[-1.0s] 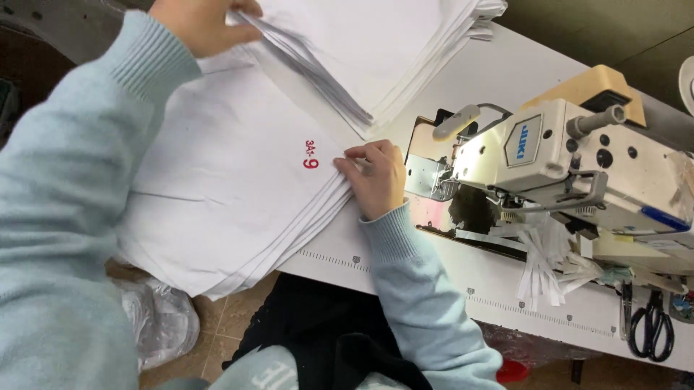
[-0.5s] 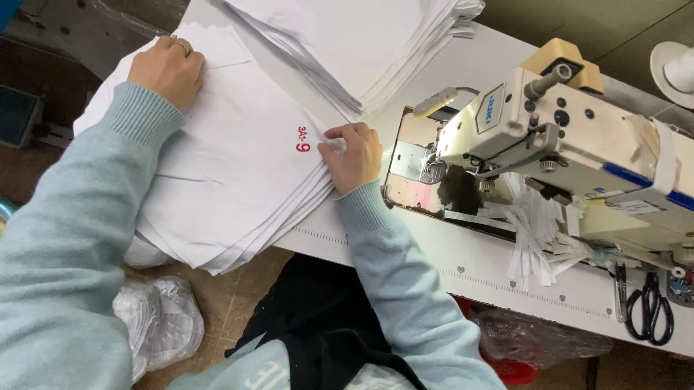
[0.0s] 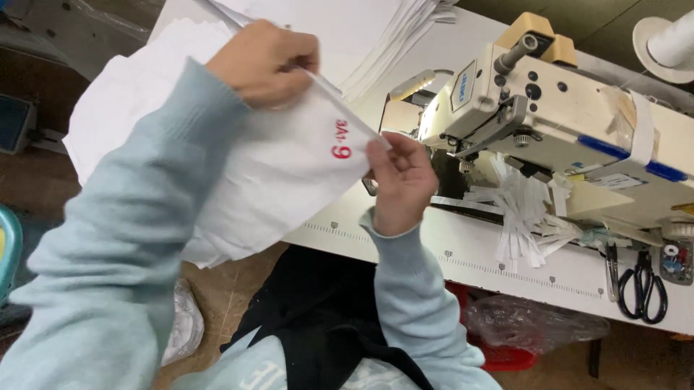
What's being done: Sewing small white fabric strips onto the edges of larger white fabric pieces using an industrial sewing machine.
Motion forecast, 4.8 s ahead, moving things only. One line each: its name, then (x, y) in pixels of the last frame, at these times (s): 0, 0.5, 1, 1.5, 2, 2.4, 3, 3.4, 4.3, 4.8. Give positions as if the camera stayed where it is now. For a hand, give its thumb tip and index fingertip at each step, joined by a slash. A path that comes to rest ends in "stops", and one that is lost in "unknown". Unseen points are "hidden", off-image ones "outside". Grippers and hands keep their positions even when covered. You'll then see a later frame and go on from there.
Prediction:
large white fabric piece with red 3A1-9 mark: (244, 157) (245, 155) (265, 156) (260, 169) (260, 169) (260, 169) (260, 169) (260, 169) (260, 169) (246, 161)
small white fabric strip: hidden hidden (434, 214) (436, 262) (415, 274) (429, 247) (429, 247) (417, 261) (412, 245) (435, 176)
left hand: (302, 83)/(307, 79) (392, 179)/(405, 156) (395, 194)/(400, 176) (441, 277)/(434, 232) (431, 240)/(405, 214) (425, 243)/(405, 219) (422, 251)/(404, 222) (417, 250)/(400, 218) (410, 232)/(395, 219) (407, 165)/(408, 169)
right hand: (369, 147)/(381, 140) (426, 180)/(440, 175) (414, 236)/(428, 211) (435, 255)/(439, 252) (407, 294)/(406, 290) (425, 254)/(425, 261) (424, 251)/(424, 260) (423, 250)/(430, 237) (417, 234)/(411, 228) (436, 179)/(437, 177)

